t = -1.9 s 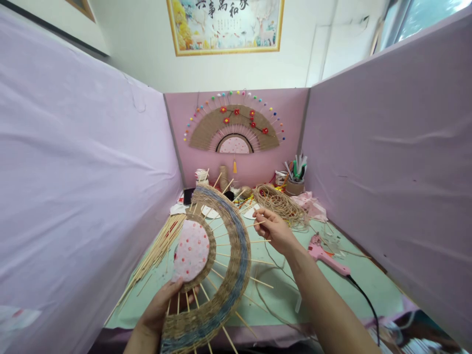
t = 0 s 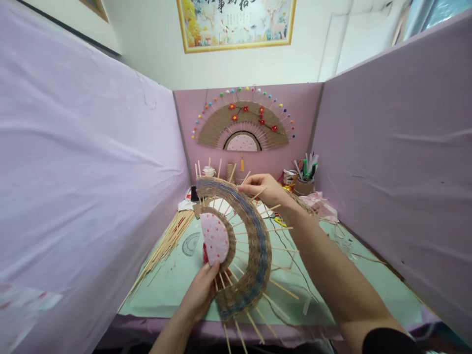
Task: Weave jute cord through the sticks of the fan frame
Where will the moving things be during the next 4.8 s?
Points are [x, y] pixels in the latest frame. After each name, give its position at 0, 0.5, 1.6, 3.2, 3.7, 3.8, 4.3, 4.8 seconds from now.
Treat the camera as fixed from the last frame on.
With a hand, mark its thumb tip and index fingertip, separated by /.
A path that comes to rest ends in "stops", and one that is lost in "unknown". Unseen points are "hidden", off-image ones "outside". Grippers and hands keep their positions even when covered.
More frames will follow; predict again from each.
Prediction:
woven semicircular fan frame: [232, 248] [236, 271] [236, 277] [227, 267] [223, 274] [222, 276] [219, 274] [221, 279]
pink hot glue gun: [336, 259] [336, 259] [336, 259] [336, 259] [332, 253] [340, 249] [292, 204] [299, 187]
left hand: [220, 261]/[226, 265] [209, 208]/[215, 196] [215, 210]/[222, 205] [204, 205]/[204, 210] unknown
right hand: [237, 189]/[243, 193] [217, 206]/[225, 210] [225, 205]/[227, 212] [285, 231]/[284, 219] [332, 258]/[333, 254] [339, 252]/[338, 248] [295, 212]/[293, 203] [299, 187]/[293, 191]

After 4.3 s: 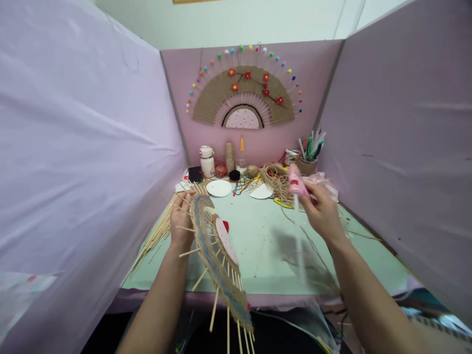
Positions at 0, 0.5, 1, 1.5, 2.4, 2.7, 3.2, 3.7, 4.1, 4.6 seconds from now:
woven semicircular fan frame: [218, 254] [220, 258] [224, 255] [227, 254] stops
pink hot glue gun: [297, 184] [307, 165] [238, 204] [241, 215] [248, 211] [247, 211] [247, 210] [248, 211] [248, 210] [256, 210]
left hand: [192, 194]/[194, 194] [192, 197]/[195, 196] [199, 198]/[201, 191] [205, 200]/[199, 183] [204, 199]/[187, 177] [205, 198]/[188, 177] [205, 198]/[189, 177] stops
right hand: [299, 193]/[296, 184] [305, 166]/[297, 171] [244, 207]/[231, 213] [246, 219]/[232, 227] [254, 216]/[242, 230] [254, 215]/[243, 228] [252, 214]/[242, 227] [252, 214]/[244, 229] [252, 214]/[244, 229] [264, 214]/[251, 230]

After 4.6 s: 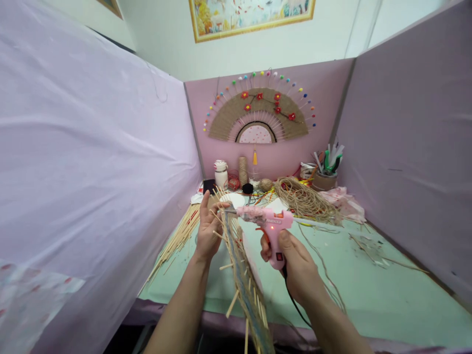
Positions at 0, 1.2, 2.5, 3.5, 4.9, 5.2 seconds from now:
length of jute cord: [327, 275] [324, 272] [244, 216] [236, 209] stops
pink hot glue gun: [271, 226] [393, 280] stops
left hand: [221, 211]/[208, 191] [220, 212]/[203, 192] [221, 211]/[208, 188] [226, 213]/[212, 188] [229, 213]/[215, 187] [230, 212]/[217, 187]
right hand: [279, 230]/[266, 246] [327, 273]/[327, 278] [233, 208]/[232, 211] [232, 208]/[241, 215] [235, 214]/[236, 213] [237, 212]/[236, 212]

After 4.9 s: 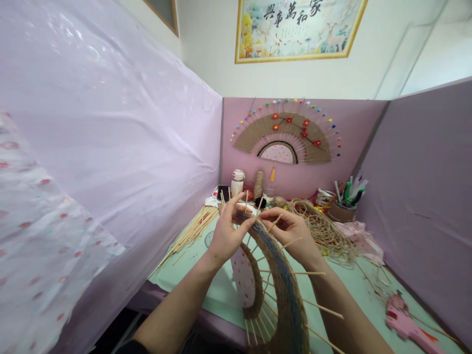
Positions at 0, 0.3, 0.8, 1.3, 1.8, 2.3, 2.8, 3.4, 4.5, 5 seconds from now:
length of jute cord: [260, 215] [260, 215] [261, 214] [263, 212] [264, 213] [264, 212] [266, 213] [267, 213] [316, 253] [313, 266]
left hand: [253, 219]/[243, 192] [254, 218]/[245, 193] [253, 218]/[244, 192] [253, 217]/[245, 191] [256, 216]/[257, 205] [259, 215]/[264, 209] [260, 217]/[261, 218] [261, 215]/[265, 214] [258, 218]/[260, 205] [252, 220]/[256, 205]
right hand: [260, 220]/[259, 220] [261, 220]/[259, 220] [262, 218]/[263, 216] [263, 217]/[265, 211] [267, 217]/[268, 212] [267, 216]/[268, 209] [269, 216]/[270, 210] [273, 218]/[273, 211] [302, 217]/[299, 225] [294, 233]/[290, 238]

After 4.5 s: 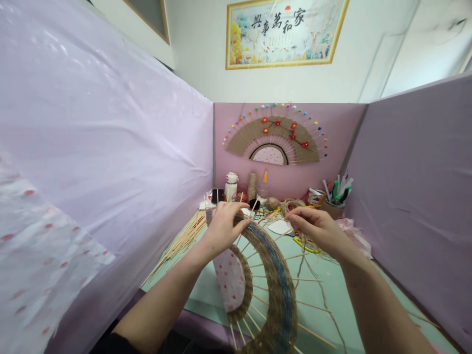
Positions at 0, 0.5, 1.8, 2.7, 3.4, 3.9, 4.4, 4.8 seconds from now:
woven semicircular fan frame: [254, 279] [252, 278] [253, 281] [241, 250] [241, 247] [239, 232] stops
length of jute cord: [302, 251] [300, 264] [311, 281] [307, 261] [287, 261] [308, 269] [308, 283] [301, 266]
left hand: [248, 220]/[250, 207] [242, 221]/[246, 207] [229, 244]/[228, 240] [226, 222]/[227, 222] [225, 220]/[227, 220] [225, 219]/[226, 214] unknown
right hand: [288, 216]/[287, 224] [282, 232]/[279, 238] [273, 241]/[274, 251] [294, 215]/[296, 221] [312, 221]/[279, 227] [294, 211]/[286, 220] [288, 217]/[286, 216] [309, 224]/[304, 227]

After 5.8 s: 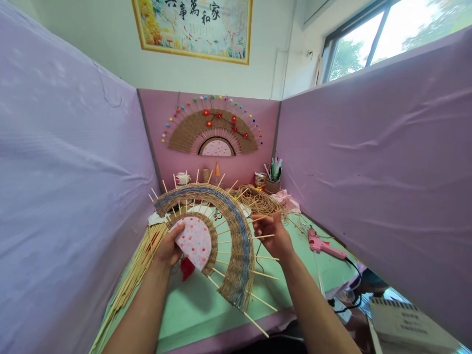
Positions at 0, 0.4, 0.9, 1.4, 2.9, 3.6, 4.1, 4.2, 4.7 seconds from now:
woven semicircular fan frame: [212, 240] [210, 238] [203, 226] [201, 224] [194, 216] [213, 200] [213, 207] stops
length of jute cord: [260, 248] [259, 252] [286, 255] [281, 256] [287, 266] [296, 263] [290, 281] [291, 281] [304, 271]
left hand: [189, 226]/[190, 223] [186, 225]/[187, 222] [183, 223]/[184, 219] [179, 221]/[182, 217] [178, 221]/[178, 216] [196, 206]/[197, 200] [195, 213]/[195, 208] stops
right hand: [276, 208]/[253, 219] [270, 212]/[249, 224] [278, 212]/[269, 219] [278, 216]/[262, 221] [272, 224]/[264, 232] [291, 228]/[275, 229] [269, 241]/[259, 235] [271, 240]/[261, 233] [286, 239]/[279, 236]

